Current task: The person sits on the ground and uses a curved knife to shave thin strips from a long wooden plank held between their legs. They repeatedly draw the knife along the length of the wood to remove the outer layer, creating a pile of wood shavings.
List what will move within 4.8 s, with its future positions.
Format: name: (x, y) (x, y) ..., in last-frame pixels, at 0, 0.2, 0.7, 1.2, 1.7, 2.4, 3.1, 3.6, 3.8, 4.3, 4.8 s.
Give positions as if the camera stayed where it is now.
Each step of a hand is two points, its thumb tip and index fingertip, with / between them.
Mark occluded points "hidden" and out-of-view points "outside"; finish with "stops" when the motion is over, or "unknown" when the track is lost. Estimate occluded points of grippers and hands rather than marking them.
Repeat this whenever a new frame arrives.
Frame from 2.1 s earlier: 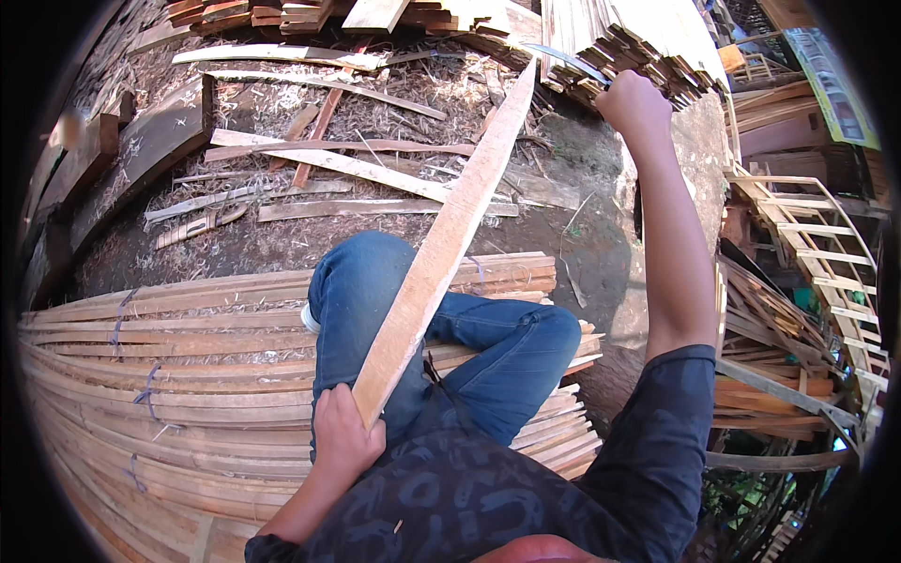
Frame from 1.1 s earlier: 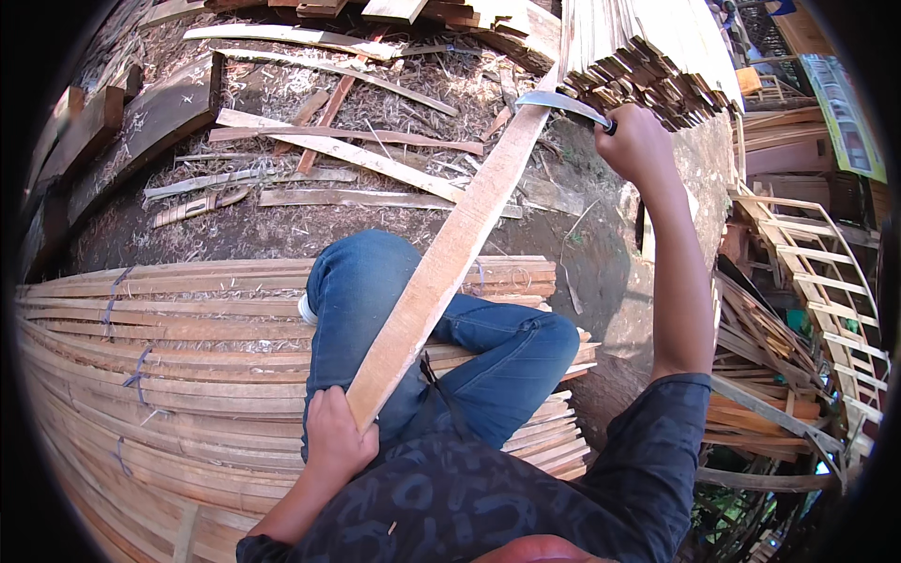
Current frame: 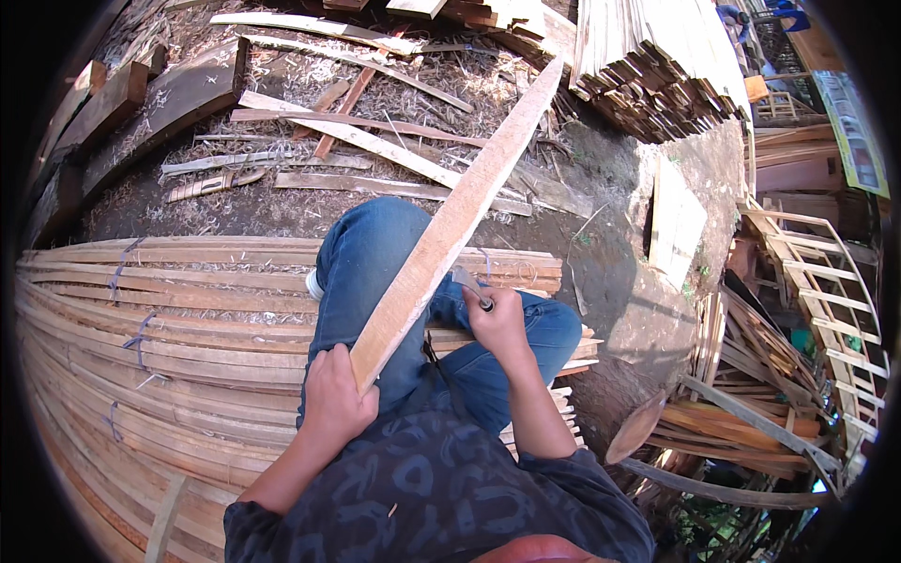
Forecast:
tapered wooden plank: (439, 245) (433, 249) (439, 250) (452, 250) (447, 247) (407, 265) (382, 283) (412, 257) (414, 248) (424, 246) (423, 249)
curved knife with wooden handle: (473, 287) (499, 267) (543, 148) (606, 147) (607, 98) (495, 289) (495, 310) (533, 290) (583, 211) (586, 62) (585, 72)
left hand: (365, 384)/(348, 368) (364, 383)/(347, 368) (367, 383)/(348, 370) (364, 385)/(347, 370) (373, 377)/(353, 364) (351, 373)/(343, 358) (363, 362)/(340, 365) (374, 377)/(337, 355) stops
right hand: (467, 290)/(475, 302) (509, 267)/(517, 280) (566, 161)/(575, 170) (608, 161)/(615, 176) (620, 132)/(629, 137) (468, 297)/(476, 314) (487, 320)/(485, 326) (521, 296)/(511, 303) (561, 226)/(547, 230) (568, 71)/(552, 82) (567, 83)/(550, 92)

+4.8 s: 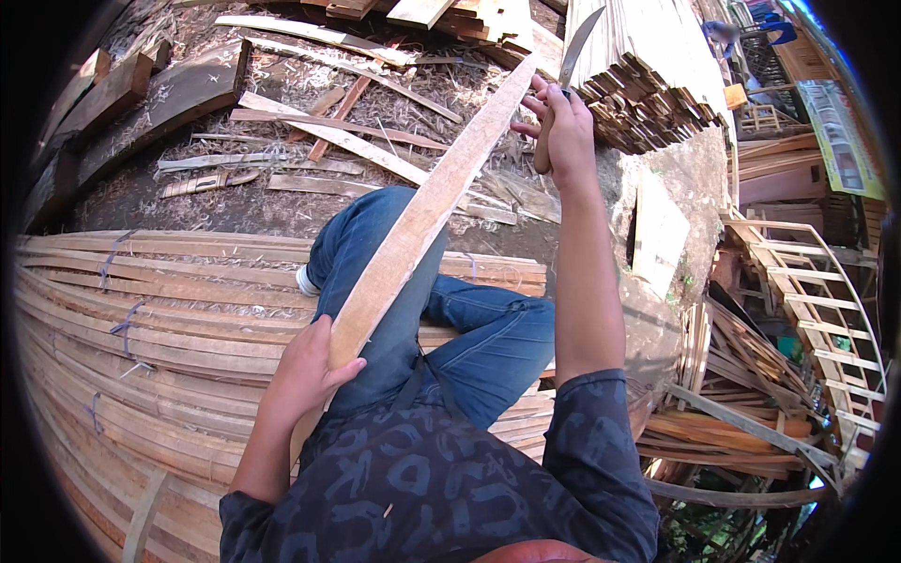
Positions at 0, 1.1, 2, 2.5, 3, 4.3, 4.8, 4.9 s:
tapered wooden plank: (418, 228) (419, 275) (406, 269) (405, 269) (404, 270) (405, 312) (425, 320) (429, 320)
curved knife with wooden handle: (567, 73) (584, 128) (540, 140) (534, 147) (531, 152) (529, 221) (543, 220) (548, 218)
left hand: (363, 362)/(329, 336) (308, 442)/(317, 430) (300, 450)/(307, 439) (292, 452)/(304, 440) (293, 451)/(304, 439) (314, 449)/(289, 427) stops
right hand: (551, 82)/(536, 92) (557, 125)/(553, 129) (507, 141)/(516, 142) (501, 156)/(511, 151) (497, 160)/(509, 157) (528, 237)/(552, 250) (541, 231)/(572, 239) (544, 229)/(576, 236)

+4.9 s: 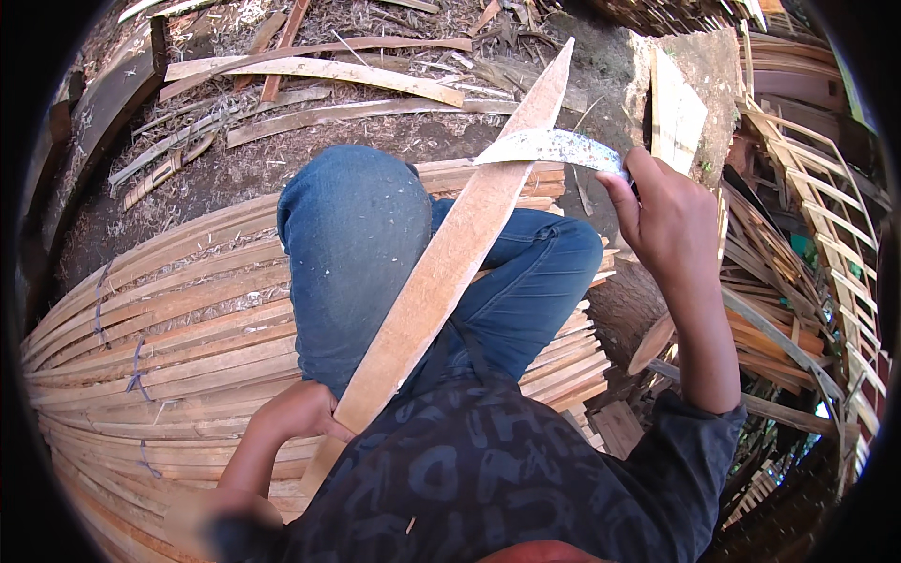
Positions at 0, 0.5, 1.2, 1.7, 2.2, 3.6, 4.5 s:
tapered wooden plank: (445, 267) (463, 273) (448, 279) (451, 278) (467, 279) stops
curved knife with wooden handle: (600, 158) (775, 123) (571, 243) (582, 220) (724, 118) (594, 221) (727, 111)
right hand: (596, 175)/(639, 184) (768, 141)/(766, 161) (563, 263)/(611, 273) (572, 238)/(623, 246) (719, 138)/(729, 163) (604, 243)/(616, 232) (726, 129)/(724, 151)

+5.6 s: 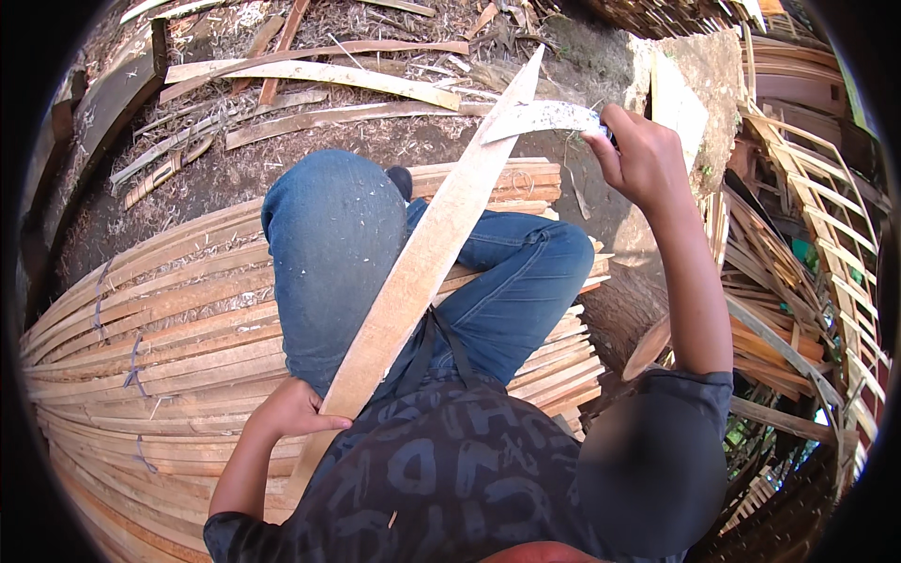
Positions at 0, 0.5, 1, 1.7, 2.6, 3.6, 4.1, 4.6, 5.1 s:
tapered wooden plank: (425, 265) (435, 266) (424, 266) (416, 263) (410, 257) (411, 252) (419, 259) (405, 258) (407, 256)
curved knife with wooden handle: (581, 120) (595, 142) (583, 124) (595, 138) (582, 107) (577, 108) (683, 90) (571, 111) (639, 40)
right hand: (590, 122)/(615, 126) (596, 152)/(624, 170) (574, 138)/(619, 145) (589, 150)/(629, 173) (572, 109)/(621, 127) (561, 117)/(610, 131) (685, 102)/(690, 143) (558, 121)/(605, 138) (634, 61)/(656, 100)

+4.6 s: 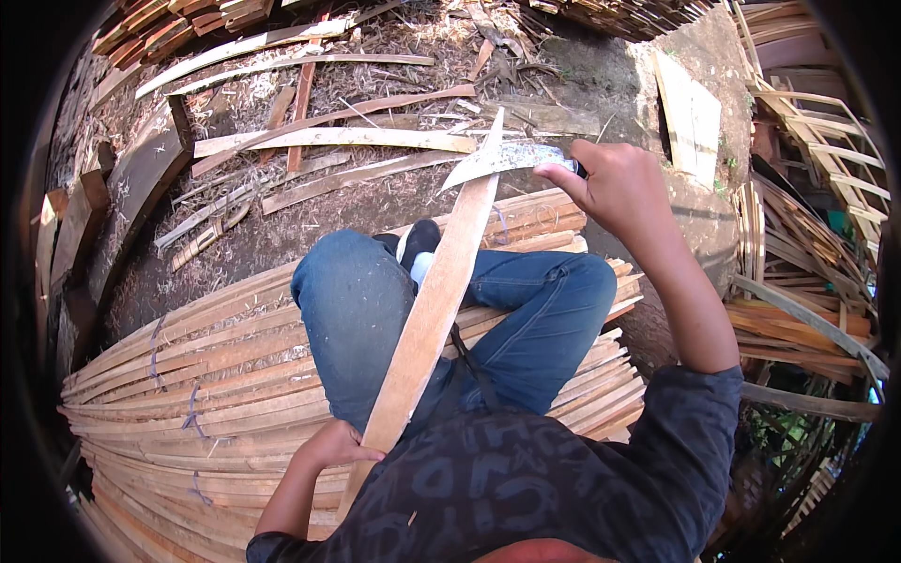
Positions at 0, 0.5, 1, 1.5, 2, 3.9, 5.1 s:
tapered wooden plank: (436, 307) (438, 306) (428, 305) (428, 310) (408, 303) (367, 325) (381, 321)
curved knife with wooden handle: (549, 158) (607, 60) (542, 175) (563, 77) (601, 207) (432, 269) (492, 211)
left hand: (382, 457)/(353, 454) (385, 456)/(359, 451) (379, 458)/(358, 451) (384, 455)/(357, 452) (379, 448)/(359, 451) (356, 442)/(359, 450) (371, 428)/(370, 437)
right hand: (536, 172)/(589, 174) (605, 85)/(640, 116) (538, 184)/(583, 194) (580, 98)/(615, 121) (601, 219)/(592, 255) (430, 289)/(474, 285) (487, 233)/(511, 241)

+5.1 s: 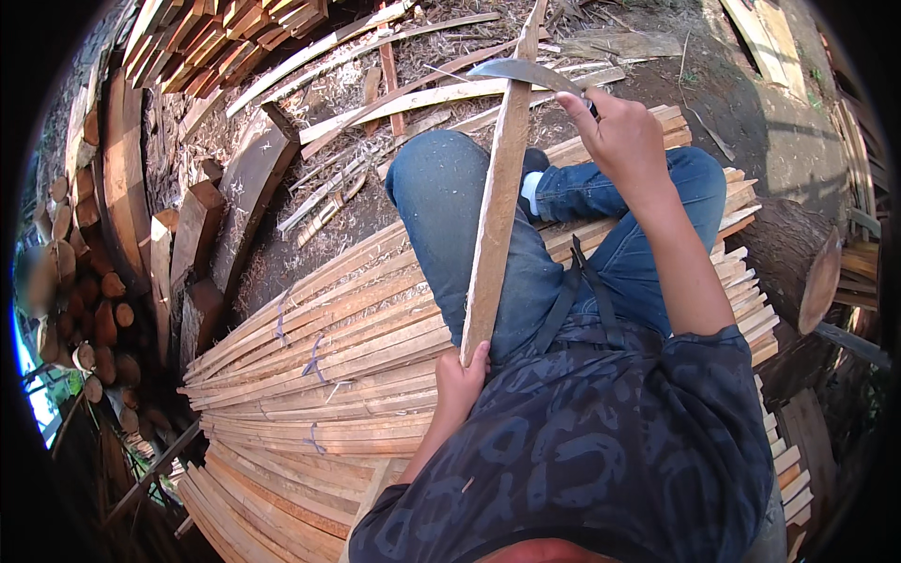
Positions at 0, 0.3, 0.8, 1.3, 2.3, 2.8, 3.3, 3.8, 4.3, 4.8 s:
curved knife with wooden handle: (560, 84) (535, 97) (681, 40) (522, 123) (519, 109) (657, 24) (518, 84) (638, 21) (517, 43) outside
right hand: (558, 99)/(593, 116) (536, 114)/(576, 119) (672, 44)/(679, 71) (524, 131)/(563, 141) (517, 116)/(564, 124) (653, 29)/(666, 57) (519, 96)/(558, 112) (641, 28)/(656, 58) (513, 60)/(556, 78) (641, 4)/(659, 39)

